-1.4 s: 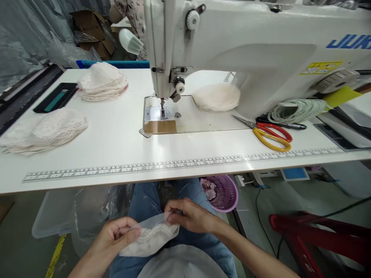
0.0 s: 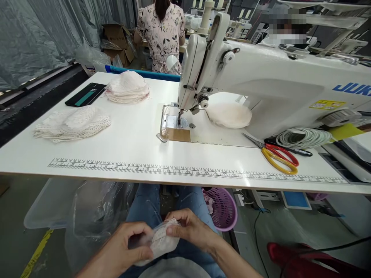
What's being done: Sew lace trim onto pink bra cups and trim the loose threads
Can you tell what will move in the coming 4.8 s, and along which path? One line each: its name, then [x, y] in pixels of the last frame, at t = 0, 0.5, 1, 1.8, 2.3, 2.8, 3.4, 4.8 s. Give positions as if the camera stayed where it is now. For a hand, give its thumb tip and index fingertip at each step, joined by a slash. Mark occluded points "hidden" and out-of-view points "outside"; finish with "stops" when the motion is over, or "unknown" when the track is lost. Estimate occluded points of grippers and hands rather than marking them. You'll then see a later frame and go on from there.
left hand: [156, 248]/[150, 252] [149, 254]/[152, 252] [151, 238]/[155, 247] [154, 255]/[159, 249] [152, 250]/[154, 256] [158, 240]/[154, 250] [163, 247]/[160, 248] [175, 238]/[166, 244]
right hand: [168, 235]/[165, 235] [167, 239]/[165, 237] [170, 231]/[168, 230] [167, 236]/[166, 235] [167, 243]/[165, 239] [164, 248]/[162, 240] [158, 248]/[161, 246] [169, 240]/[173, 235]

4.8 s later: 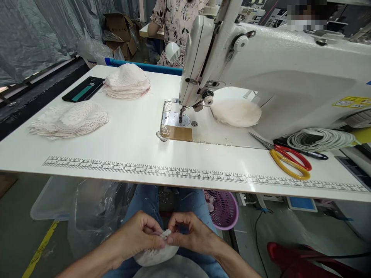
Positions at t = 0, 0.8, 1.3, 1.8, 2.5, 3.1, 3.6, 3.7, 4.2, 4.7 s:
pale pink lace bra cup: [159, 249] [166, 253] [179, 250] [193, 247] [179, 256] [173, 255] [172, 256] stops
scissors with red and yellow handles: [283, 157] [283, 157] [283, 157] [286, 156] [228, 251] [209, 252] stops
left hand: [172, 244]/[163, 248] [175, 244]/[161, 251] [181, 245]/[165, 243] [195, 247]/[183, 246] [186, 250]/[182, 253] [181, 249]/[173, 258] [177, 248]/[171, 255] [177, 248]/[169, 256] [178, 248]/[172, 259] [176, 250]/[165, 259]
right hand: [165, 245]/[170, 239] [168, 247]/[173, 241] [173, 254]/[179, 245] [299, 160]/[289, 156] outside/[223, 232] outside/[205, 244] outside/[204, 247] outside/[204, 247] [215, 270]/[206, 252] [216, 271]/[205, 249]

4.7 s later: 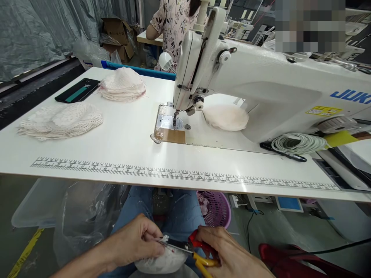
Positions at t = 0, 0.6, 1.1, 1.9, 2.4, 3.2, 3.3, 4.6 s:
scissors with red and yellow handles: [198, 253] [197, 253] [195, 253] [180, 237] [178, 237] [199, 258] [198, 258] [195, 257]
left hand: [167, 250]/[155, 259] [165, 255]/[162, 261] [167, 254]/[162, 262] [172, 256]/[168, 261] [167, 260]/[162, 263] [168, 254]/[165, 258] [168, 253]/[164, 258] [168, 247]/[159, 258]
right hand: [205, 270]/[196, 249] [208, 266]/[195, 249] [198, 275]/[197, 254] [164, 267]/[178, 241] [163, 268]/[176, 242] outside/[195, 253] outside/[196, 254] outside/[199, 257]

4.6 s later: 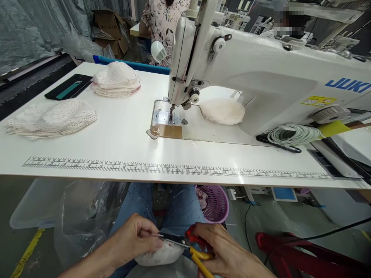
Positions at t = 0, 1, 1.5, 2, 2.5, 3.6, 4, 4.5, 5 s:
pale pink lace bra cup: [161, 253] [157, 239] [153, 245] [151, 251] [149, 253] [149, 246] [145, 244] [144, 246] [148, 245]
scissors with red and yellow handles: [194, 248] [251, 158] [250, 153] stops
left hand: [167, 240]/[159, 251] [165, 231]/[162, 235] [165, 237]/[161, 240] [155, 248]/[151, 247] [145, 255]/[150, 257] [138, 252]/[142, 255] [139, 238]/[141, 249] [133, 244]/[140, 257] [135, 256]/[138, 261]
right hand: [195, 273]/[198, 248] [253, 161]/[253, 159] [154, 263]/[162, 234] [151, 254]/[160, 242] [154, 254]/[160, 244] [156, 242]/[158, 238] [159, 233]/[161, 233] [157, 237]/[160, 236] [158, 230]/[161, 236]

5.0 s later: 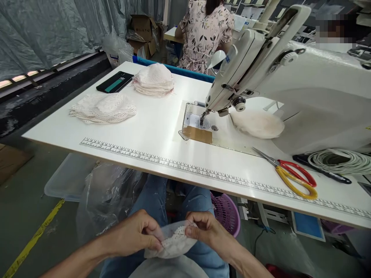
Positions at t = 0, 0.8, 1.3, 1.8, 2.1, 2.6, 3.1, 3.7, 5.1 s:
pale pink lace bra cup: [173, 240] [170, 244] [171, 243] [172, 246] [167, 248] [171, 241] [172, 241] [175, 244] [186, 258]
left hand: [160, 248]/[162, 253] [157, 254]/[159, 254] [167, 252]/[168, 248] [168, 248]/[158, 246] [170, 243]/[160, 240] [175, 242]/[169, 245] [172, 242]/[167, 243] [181, 242]/[177, 244] [194, 257]/[186, 255]
right hand: [185, 229]/[185, 235] [179, 242]/[178, 244] [175, 241]/[175, 245] [177, 248]/[179, 249] [178, 241]/[182, 245] [176, 248]/[179, 244] [178, 244]/[179, 242] [177, 254]/[182, 242] [298, 178]/[296, 173]

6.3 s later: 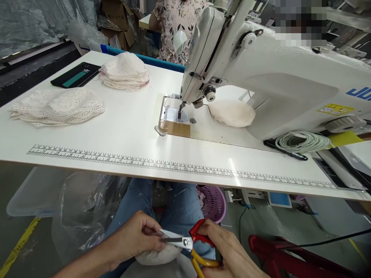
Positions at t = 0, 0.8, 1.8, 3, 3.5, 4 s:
pale pink lace bra cup: [160, 253] [161, 252] [162, 257] [156, 250] [152, 249] [135, 241]
scissors with red and yellow handles: [197, 246] [197, 246] [198, 249] hidden [260, 164] [260, 164]
left hand: [170, 247]/[167, 247] [169, 248]/[166, 249] [168, 252]/[164, 254] [162, 248]/[159, 244] [160, 245]/[156, 248] [134, 247]/[134, 243]
right hand: [208, 262]/[194, 238] [205, 264]/[194, 240] [206, 266]/[196, 245] unknown

